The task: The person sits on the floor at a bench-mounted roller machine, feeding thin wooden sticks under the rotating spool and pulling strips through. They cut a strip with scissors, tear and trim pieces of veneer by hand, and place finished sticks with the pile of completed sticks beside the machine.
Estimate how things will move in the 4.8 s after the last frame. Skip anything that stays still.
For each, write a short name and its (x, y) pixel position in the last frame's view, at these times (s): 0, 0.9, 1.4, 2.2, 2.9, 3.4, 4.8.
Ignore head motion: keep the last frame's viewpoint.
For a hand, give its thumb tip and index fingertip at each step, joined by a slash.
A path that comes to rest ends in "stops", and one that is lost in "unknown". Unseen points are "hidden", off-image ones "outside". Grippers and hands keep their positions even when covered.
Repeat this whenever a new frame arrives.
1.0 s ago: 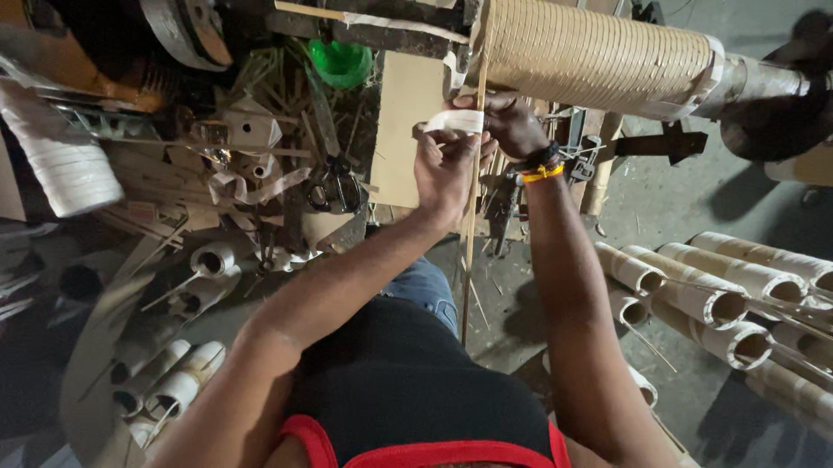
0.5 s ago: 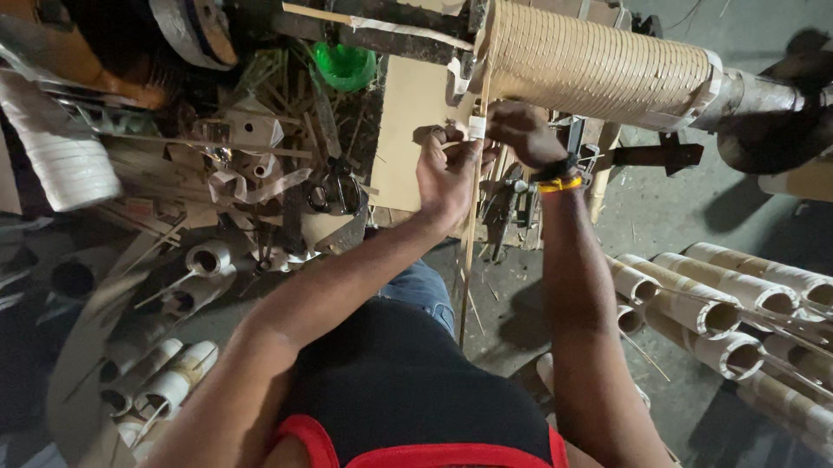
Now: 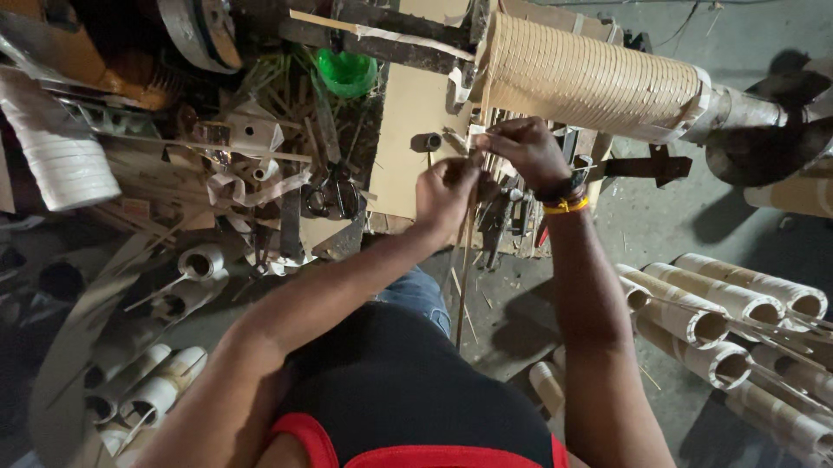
white tape strip: (476, 134) (482, 141) (482, 132) (483, 91) (485, 95) (483, 81) (487, 92)
left hand: (474, 171)/(476, 168) (471, 185)/(474, 185) (470, 179)/(477, 172) (467, 136)/(475, 132) (470, 138)/(477, 135) (467, 123)/(475, 124) (468, 125)/(473, 124)
right hand: (483, 141)/(482, 146) (489, 146)/(497, 147) (488, 128)/(485, 135) (488, 91)/(481, 94) (492, 93)/(488, 96) (494, 79)/(490, 86) (507, 103)/(524, 117)

